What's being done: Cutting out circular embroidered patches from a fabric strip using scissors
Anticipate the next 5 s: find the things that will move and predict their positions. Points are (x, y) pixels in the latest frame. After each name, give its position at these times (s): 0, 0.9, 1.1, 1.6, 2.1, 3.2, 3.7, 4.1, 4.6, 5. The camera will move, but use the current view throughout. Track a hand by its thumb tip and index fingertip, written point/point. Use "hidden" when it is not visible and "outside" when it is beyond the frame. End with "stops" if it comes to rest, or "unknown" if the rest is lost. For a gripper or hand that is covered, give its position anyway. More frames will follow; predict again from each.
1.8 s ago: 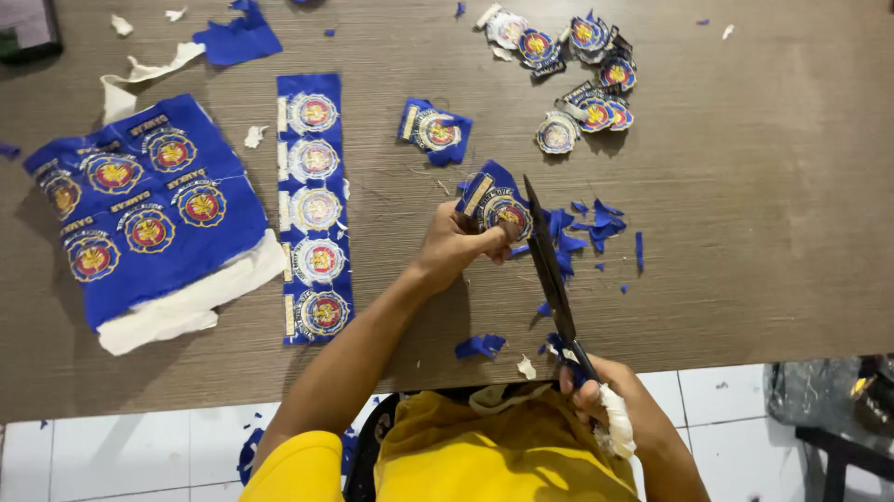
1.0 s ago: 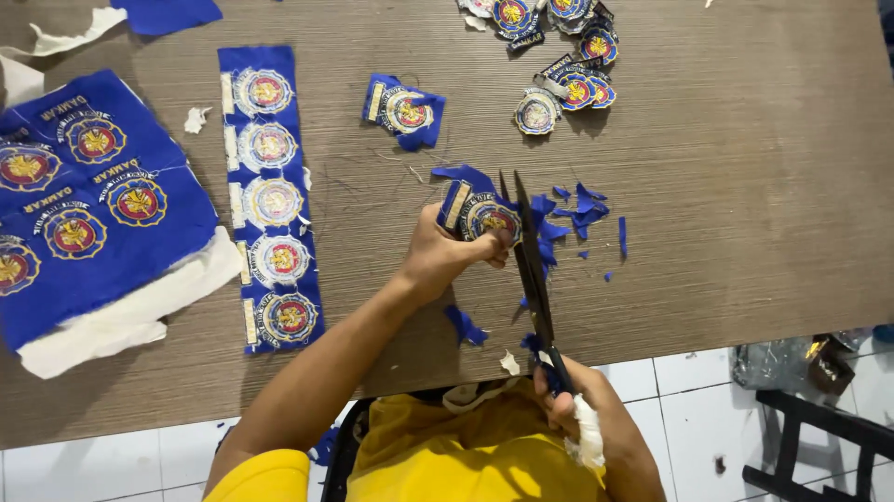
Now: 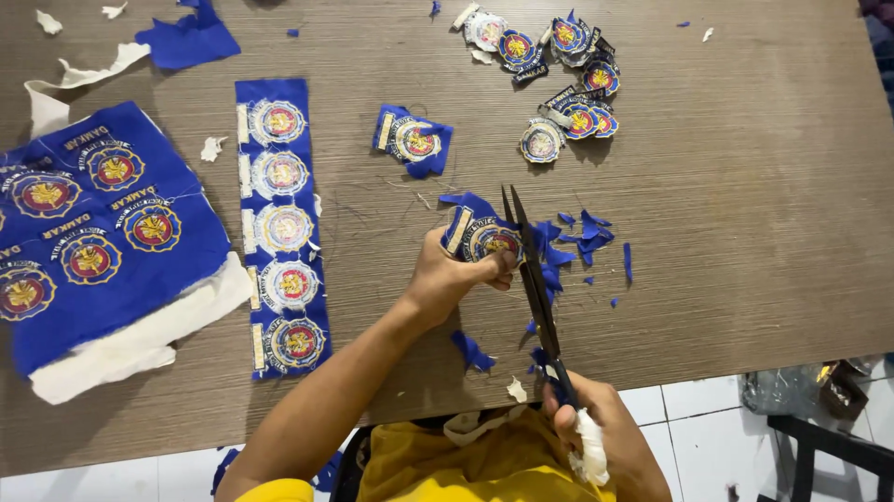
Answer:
embroidered patch with blue fabric edge: (485, 236) (499, 252) (503, 256) (503, 256) (504, 258) (490, 256) (491, 255) (491, 254) (482, 252) (480, 252)
right hand: (560, 408)/(555, 418) (560, 408)/(542, 407) (565, 414)/(543, 409) (564, 416)/(544, 412) (560, 416)/(542, 411) (576, 434)/(553, 417) (576, 430)/(547, 412) (574, 429)/(550, 415) (577, 420)/(564, 414) (591, 441)/(559, 419)

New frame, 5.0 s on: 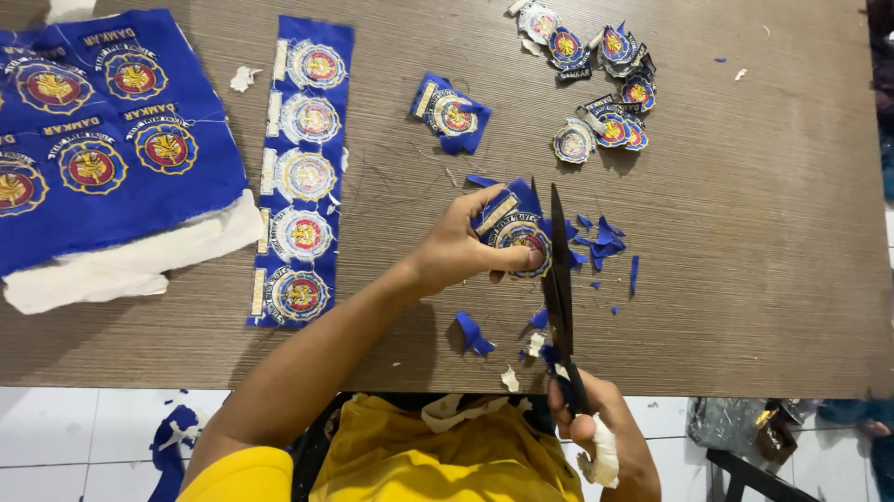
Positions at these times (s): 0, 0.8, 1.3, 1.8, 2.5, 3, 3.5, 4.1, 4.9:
large black scissors: (560, 315) (561, 314) (563, 309) (563, 309) (567, 316) (565, 317) (561, 308) (564, 306) (589, 303)
embroidered patch with blue fabric edge: (514, 231) (513, 234) (527, 244) (525, 240) (519, 236) (523, 237) (520, 241) (527, 251) (525, 231)
left hand: (539, 260)/(528, 228) (537, 253)/(526, 220) (548, 255)/(539, 237) (547, 254)/(534, 235) (544, 252)/(527, 249) (542, 252)/(532, 256) (542, 255)/(532, 257) (547, 258)/(547, 259) (549, 263)/(540, 247)
right hand: (598, 431)/(555, 411) (577, 410)/(559, 405) (576, 412)/(542, 398) (573, 411)/(551, 401) (567, 397)/(564, 409) (592, 420)/(552, 406) (585, 412)/(549, 397) (577, 412)/(548, 395) (571, 376)/(567, 384)

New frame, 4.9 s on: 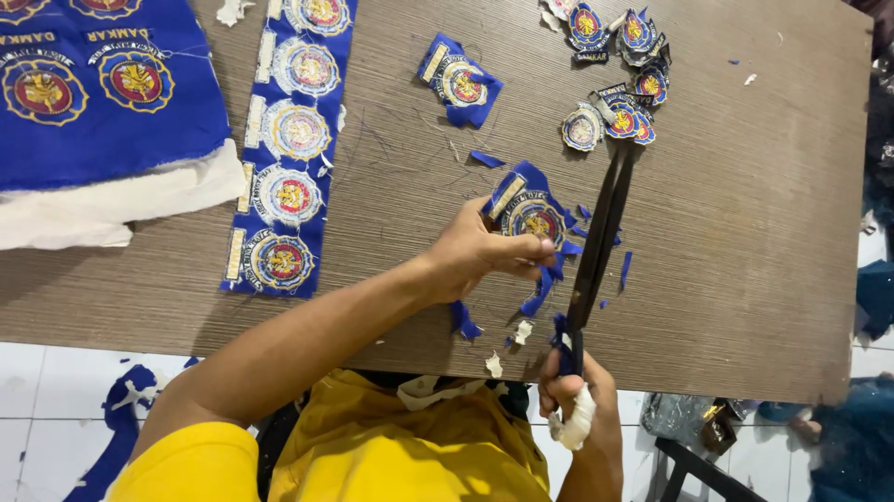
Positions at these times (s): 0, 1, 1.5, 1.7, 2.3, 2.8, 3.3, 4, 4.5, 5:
large black scissors: (581, 293) (557, 342) (549, 330) (546, 326) (549, 322) (553, 318) (548, 319) (550, 316) (555, 320) (557, 320)
embroidered patch with blue fabric edge: (528, 213) (544, 203) (547, 230) (544, 235) (538, 236) (538, 236) (534, 237) (532, 243) (534, 246) (538, 251)
left hand: (550, 249)/(540, 231) (532, 232)/(528, 229) (545, 258)/(533, 260) (542, 261)/(525, 267) (541, 264)/(529, 268) (542, 263)/(529, 269) (541, 267)/(529, 269) (540, 272)/(536, 274) (541, 273)/(534, 273) (546, 281)/(538, 280)
right hand: (556, 365)/(550, 373) (582, 438)/(538, 423) (557, 420)/(530, 418) (568, 429)/(524, 415) (576, 430)/(524, 410) (581, 430)/(531, 416) (567, 414)/(521, 406) (561, 418)/(525, 408) (566, 421)/(533, 414) (574, 429)/(530, 414)

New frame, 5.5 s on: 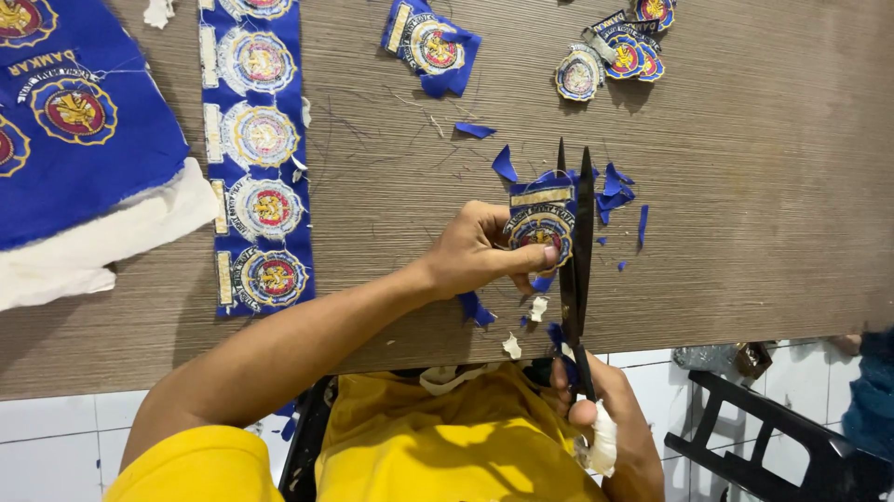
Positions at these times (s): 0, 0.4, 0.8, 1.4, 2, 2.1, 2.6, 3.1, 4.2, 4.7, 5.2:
embroidered patch with blue fabric edge: (541, 226) (541, 230) (541, 231) (539, 237) (539, 233) (539, 232) (546, 246) (566, 256) (585, 259) (572, 254) (582, 253)
left hand: (552, 258)/(546, 257) (547, 262)/(535, 262) (545, 251)/(537, 259) (551, 257)/(538, 256) (550, 253)/(549, 246) (549, 253)/(545, 247) (543, 237)/(536, 227) (552, 256)/(514, 259) (549, 246)/(540, 244) (546, 243)/(535, 241) (546, 234)/(549, 219)
right hand: (592, 410)/(560, 393) (598, 418)/(575, 399) (591, 412)/(578, 402) (587, 417)/(553, 402) (579, 406)/(562, 396) (572, 396)/(564, 395) (581, 412)/(556, 395) (571, 405)/(547, 390) (583, 411)/(554, 395) (568, 397)/(558, 400) (600, 417)/(560, 392)

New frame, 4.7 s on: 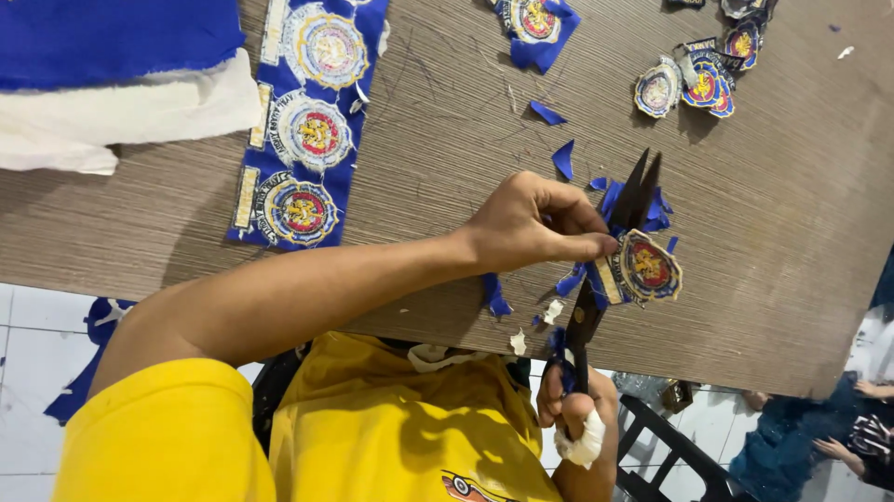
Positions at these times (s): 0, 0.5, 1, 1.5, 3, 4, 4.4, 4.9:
large black scissors: (588, 310) (604, 317) (601, 318) (597, 310) (633, 303) (727, 253) (752, 281) (740, 273)
embroidered patch with blue fabric edge: (636, 268) (641, 269) (623, 276) (623, 273) (611, 269) (582, 286) (612, 283) (610, 280)
left hand: (612, 250)/(597, 245) (610, 241)/(615, 227) (609, 242)/(612, 228) (612, 238)/(614, 228) (611, 243)/(614, 237) (605, 295)/(634, 231) (593, 205)/(599, 210) (605, 265)/(611, 206)
right hand: (585, 406)/(558, 404) (608, 432)/(559, 397) (609, 435)/(557, 399) (590, 413)/(560, 396) (592, 385)/(572, 371) (599, 311)/(606, 315) (633, 316)/(641, 313) (601, 309)/(613, 299)

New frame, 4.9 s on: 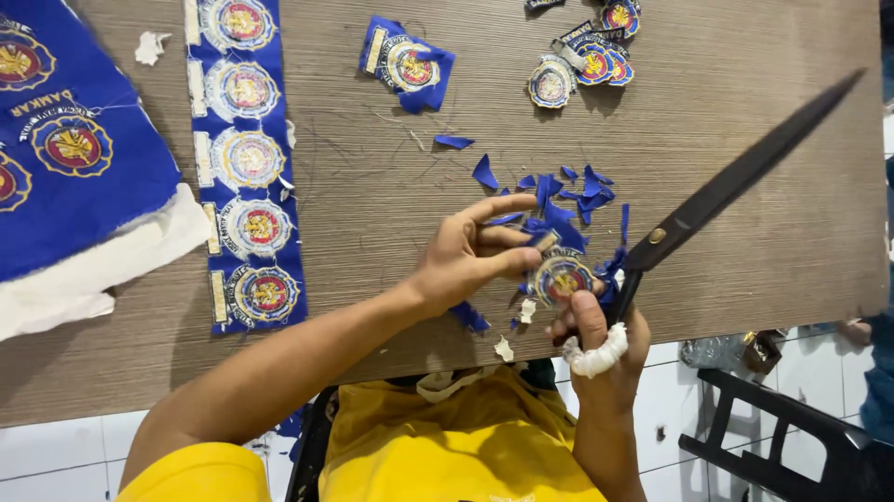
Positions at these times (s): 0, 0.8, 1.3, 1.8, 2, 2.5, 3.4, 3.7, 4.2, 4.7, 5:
large black scissors: (677, 223) (579, 291) (597, 284) (707, 222) (733, 239) (695, 222) (686, 221) (639, 222) (559, 304) (550, 296) (553, 293)
embroidered patch with blue fabric edge: (559, 268) (518, 216) (523, 219) (560, 258) (576, 253) (545, 265) (542, 259) (522, 261) (511, 217) (515, 242) (521, 252)
left hand: (539, 258)/(534, 202) (494, 199)/(492, 194) (493, 204)/(495, 201) (482, 191)/(494, 182) (499, 209)/(481, 144) (470, 188)/(480, 142) (550, 279)/(545, 260) (530, 259)/(536, 247) (518, 222)/(513, 211) (534, 246)/(521, 227) (533, 244)/(514, 256)
right hand: (565, 296)/(574, 283) (569, 352)/(620, 384) (575, 359)/(582, 359) (583, 292)/(606, 298) (598, 291)/(621, 300) (568, 300)/(590, 311) (558, 290)/(578, 297) (562, 307)/(566, 314) (591, 390)/(546, 390) (569, 398)/(538, 389) (574, 401)/(537, 385)

